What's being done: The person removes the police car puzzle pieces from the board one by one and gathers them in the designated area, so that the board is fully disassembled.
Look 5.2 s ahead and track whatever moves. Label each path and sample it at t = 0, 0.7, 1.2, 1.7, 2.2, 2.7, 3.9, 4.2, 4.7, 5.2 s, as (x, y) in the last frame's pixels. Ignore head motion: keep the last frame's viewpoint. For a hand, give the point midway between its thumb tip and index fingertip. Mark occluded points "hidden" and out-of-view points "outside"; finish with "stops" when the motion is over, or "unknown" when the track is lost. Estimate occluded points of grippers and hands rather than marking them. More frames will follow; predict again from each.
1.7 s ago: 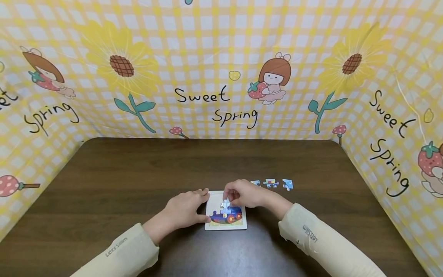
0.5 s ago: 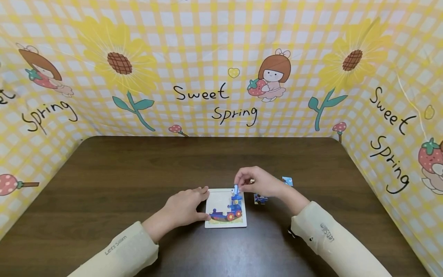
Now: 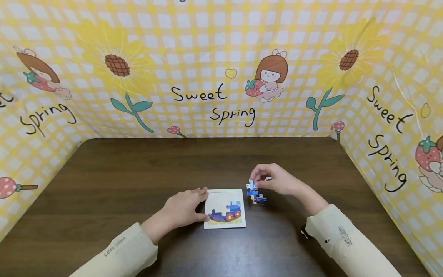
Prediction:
blue puzzle piece with yellow badge: (252, 190) (273, 194) (273, 196) stops
right hand: (245, 182) (265, 185) (266, 188) (266, 186) (242, 190) (226, 203) (224, 211) (224, 210) (225, 202) (226, 202)

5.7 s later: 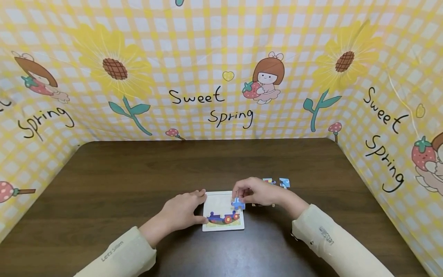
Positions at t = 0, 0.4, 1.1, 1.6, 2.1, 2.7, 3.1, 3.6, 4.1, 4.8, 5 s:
blue puzzle piece with rear window: (238, 204) (252, 200) (275, 195) (290, 194) (292, 197) stops
right hand: (229, 199) (242, 195) (266, 189) (279, 188) (281, 193) (280, 189) (266, 188) (234, 193) (213, 207) (208, 214) (209, 214)

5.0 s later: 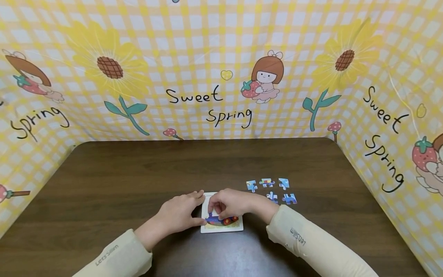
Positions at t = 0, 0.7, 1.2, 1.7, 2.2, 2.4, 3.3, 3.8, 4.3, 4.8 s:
corner puzzle piece with front bumper: (212, 221) (212, 221) (211, 220) (211, 220) (212, 220) (216, 219) (244, 214) (258, 218) (261, 219) (261, 223)
right hand: (207, 215) (208, 216) (206, 214) (206, 214) (207, 213) (212, 211) (238, 206) (251, 209) (254, 212) (255, 209)

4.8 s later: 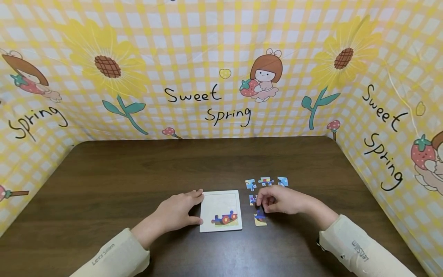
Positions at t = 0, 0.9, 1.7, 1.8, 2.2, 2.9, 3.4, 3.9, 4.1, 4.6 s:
edge puzzle piece with front wheel: (222, 220) (222, 220) (222, 220) (222, 220) (222, 220) (220, 220) (227, 215) (238, 212) (247, 210) (266, 209)
right hand: (254, 208) (219, 212) (220, 217) (220, 217) (218, 216) (215, 216) (220, 210) (232, 206) (241, 205) (260, 205)

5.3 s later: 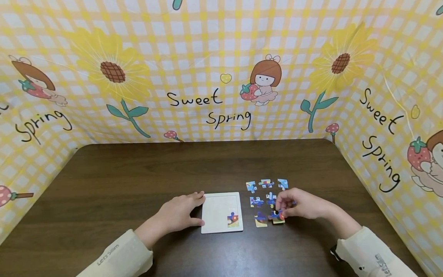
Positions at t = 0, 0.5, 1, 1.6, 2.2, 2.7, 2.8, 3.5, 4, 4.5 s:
corner puzzle piece with rear wheel: (233, 220) (233, 220) (233, 220) (233, 220) (233, 220) (233, 220) (233, 220) (253, 215) (280, 211) hidden
right hand: (272, 212) (273, 209) (250, 205) (227, 210) (226, 213) (225, 213) (225, 213) (245, 207) (272, 203) unknown

